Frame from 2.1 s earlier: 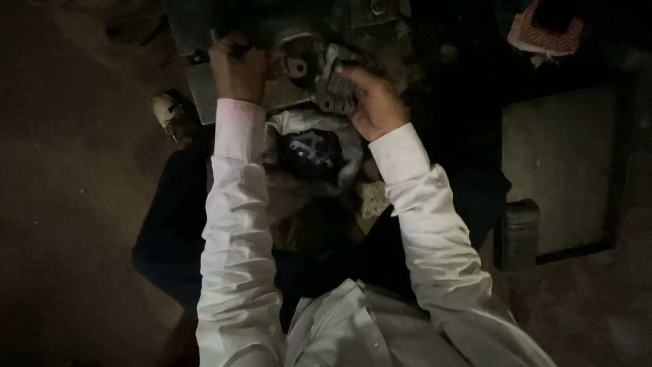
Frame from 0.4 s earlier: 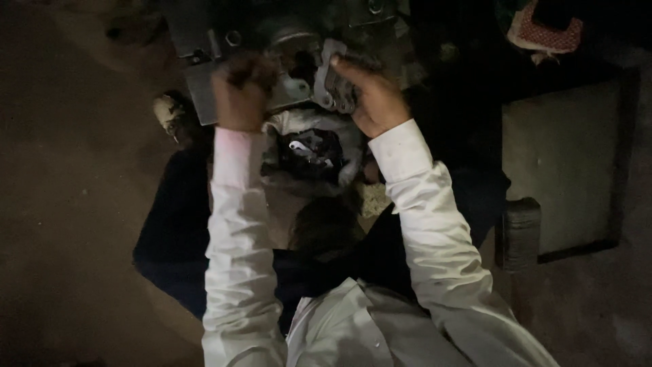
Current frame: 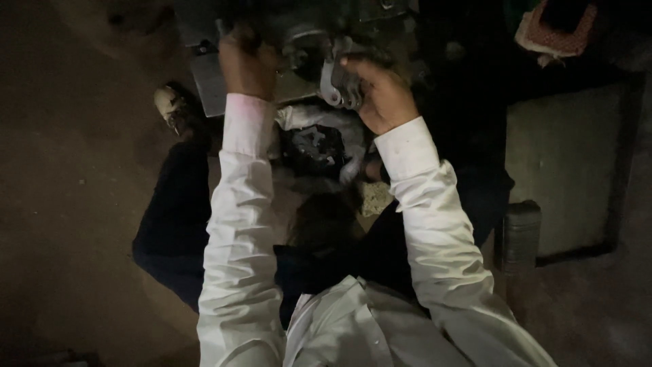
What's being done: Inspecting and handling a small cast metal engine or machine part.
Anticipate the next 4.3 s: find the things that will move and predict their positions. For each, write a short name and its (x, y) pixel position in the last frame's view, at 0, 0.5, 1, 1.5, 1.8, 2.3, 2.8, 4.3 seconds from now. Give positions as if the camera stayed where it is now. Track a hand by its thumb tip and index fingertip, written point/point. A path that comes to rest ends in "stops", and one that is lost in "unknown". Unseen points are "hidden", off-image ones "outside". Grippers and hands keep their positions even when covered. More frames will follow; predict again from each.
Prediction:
stack of flat metal levers: (342, 76) (340, 79) (334, 87) (340, 75) (330, 87) (337, 79) (330, 86) (337, 87)
left hand: (261, 40)/(261, 33) (262, 52)/(269, 56) (317, 76)/(308, 74) (244, 33)/(245, 41) (293, 73)/(286, 76) (262, 40)/(260, 42) (302, 73)/(300, 68) (292, 67)/(293, 72)
right hand: (355, 62)/(343, 59) (350, 57)/(338, 57) (337, 68)/(324, 65) (351, 57)/(337, 51) (336, 71)/(327, 62) (347, 61)/(328, 58) (335, 69)/(324, 65) (333, 70)/(327, 55)

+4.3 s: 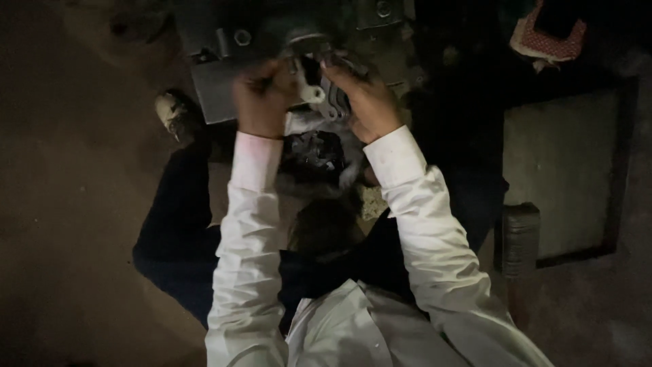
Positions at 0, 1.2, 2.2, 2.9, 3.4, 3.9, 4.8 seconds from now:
stack of flat metal levers: (337, 88) (333, 85) (337, 77) (330, 87) (333, 76) stops
left hand: (293, 67)/(294, 72) (292, 80)/(292, 76) (269, 44)/(268, 50) (307, 81)/(299, 70) (256, 41)/(257, 44) (285, 63)/(284, 64) (257, 41)/(261, 46)
right hand: (334, 71)/(328, 55) (322, 72)/(315, 64) (344, 58)/(335, 50) (330, 69)/(324, 63) (344, 59)/(331, 53) (333, 57)/(333, 46) (331, 49)/(328, 43)

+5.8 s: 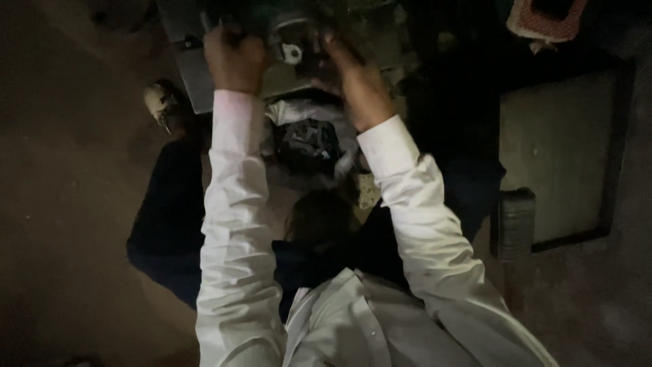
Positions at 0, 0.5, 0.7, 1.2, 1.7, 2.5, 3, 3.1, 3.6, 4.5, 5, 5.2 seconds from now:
stack of flat metal levers: hidden hidden (519, 185) (510, 186) (512, 188) (324, 137) (332, 101) (327, 104) (332, 91) (329, 78) (327, 81) (327, 84)
left hand: (249, 32)/(249, 30) (286, 157)/(280, 145) (294, 195)/(292, 185) (306, 192)/(301, 187) (351, 189)/(348, 173) (324, 156)/(326, 127) (284, 106)/(278, 102) (300, 103)/(288, 86) (249, 39)/(250, 37) (262, 52)/(265, 57) (248, 40)/(246, 51) (256, 38)/(257, 40)
right hand: (331, 43)/(326, 28) (644, 147)/(626, 126) (565, 186)/(564, 194) (520, 188)/(529, 190) (519, 179)/(531, 179) (360, 142)/(329, 110) (337, 79)/(324, 80) (330, 89)/(320, 85) (333, 74)/(326, 72) (337, 62)/(329, 56) (340, 64)/(332, 61) (340, 65)/(329, 62)

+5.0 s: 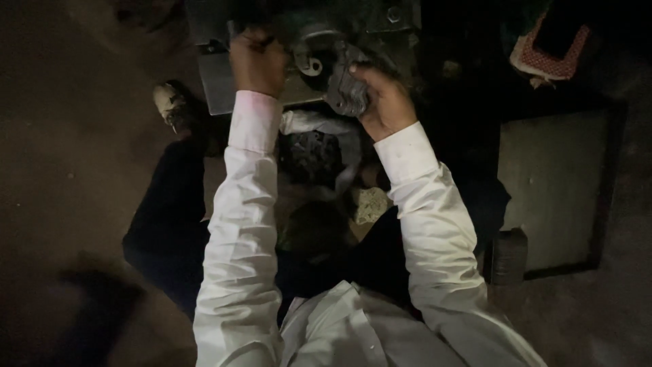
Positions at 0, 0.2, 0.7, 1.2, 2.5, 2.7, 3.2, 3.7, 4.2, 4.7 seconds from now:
left hand: (267, 35)/(263, 45) (275, 33)/(276, 35) (292, 57)/(294, 52) (268, 38)/(263, 37) (285, 60)/(287, 61) (283, 43)/(277, 45) (312, 70)/(312, 71) (291, 46)/(288, 55) (277, 40)/(272, 43) (322, 77)/(312, 78)
right hand: (361, 68)/(353, 64) (361, 69)/(350, 65) (357, 64)/(348, 60) (362, 66)/(350, 63) (349, 69)/(342, 59) (359, 66)/(349, 58) (345, 73)/(338, 65) (355, 71)/(348, 65) (357, 69)/(343, 63) (346, 71)/(340, 63)

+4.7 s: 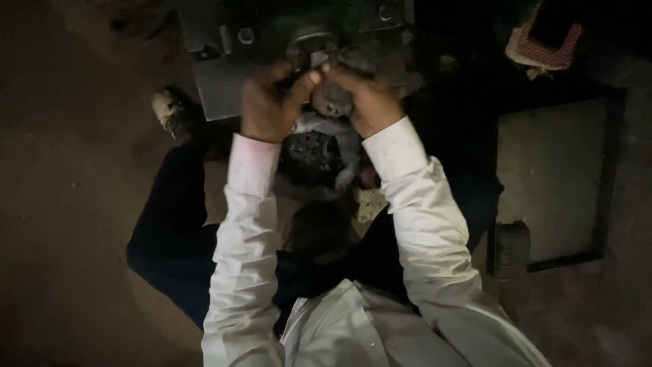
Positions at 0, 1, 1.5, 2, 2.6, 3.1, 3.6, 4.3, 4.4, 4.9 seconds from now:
stack of flat metal levers: (332, 90) (332, 88) (344, 79) (342, 82) (338, 85) (339, 78) (340, 86) (328, 88) (338, 86) (338, 79)
left hand: (316, 77)/(307, 78) (315, 73)/(308, 70) (267, 38)/(262, 37) (303, 67)/(306, 71) (319, 73)/(302, 54) (263, 45)/(258, 50) (280, 50)/(282, 50) (315, 83)/(309, 87) (305, 73)/(301, 86) (266, 46)/(259, 57)
right hand: (341, 70)/(334, 63) (335, 68)/(329, 57) (354, 57)/(341, 54) (338, 64)/(334, 54) (340, 65)/(337, 55) (349, 60)/(338, 53) (349, 60)/(338, 57) (329, 67)/(327, 60) (336, 62)/(332, 57) (348, 61)/(337, 54)

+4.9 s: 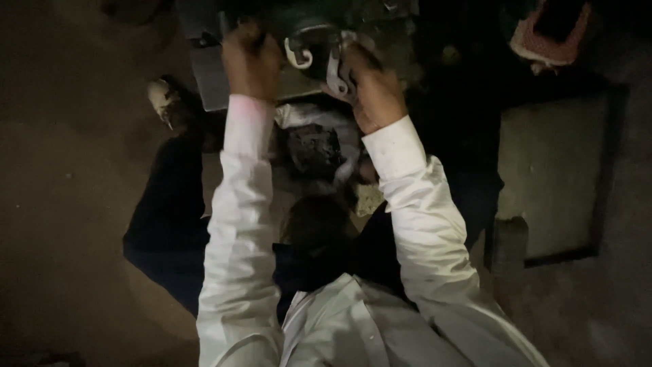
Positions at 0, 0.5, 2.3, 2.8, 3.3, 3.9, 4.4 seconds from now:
stack of flat metal levers: hidden hidden (496, 201) (497, 202) (491, 202) (450, 171) (331, 89)
left hand: (266, 36)/(259, 49) (277, 38)/(276, 46) (292, 167)/(288, 156) (292, 163)/(286, 156) (312, 165)/(311, 154) (427, 200)/(447, 170) (325, 103)/(334, 89)
right hand: (352, 52)/(340, 46) (349, 53)/(336, 48) (533, 192)/(540, 195) (509, 201)/(517, 208) (501, 201)/(505, 198) (467, 156)/(456, 150) (345, 97)/(324, 75)

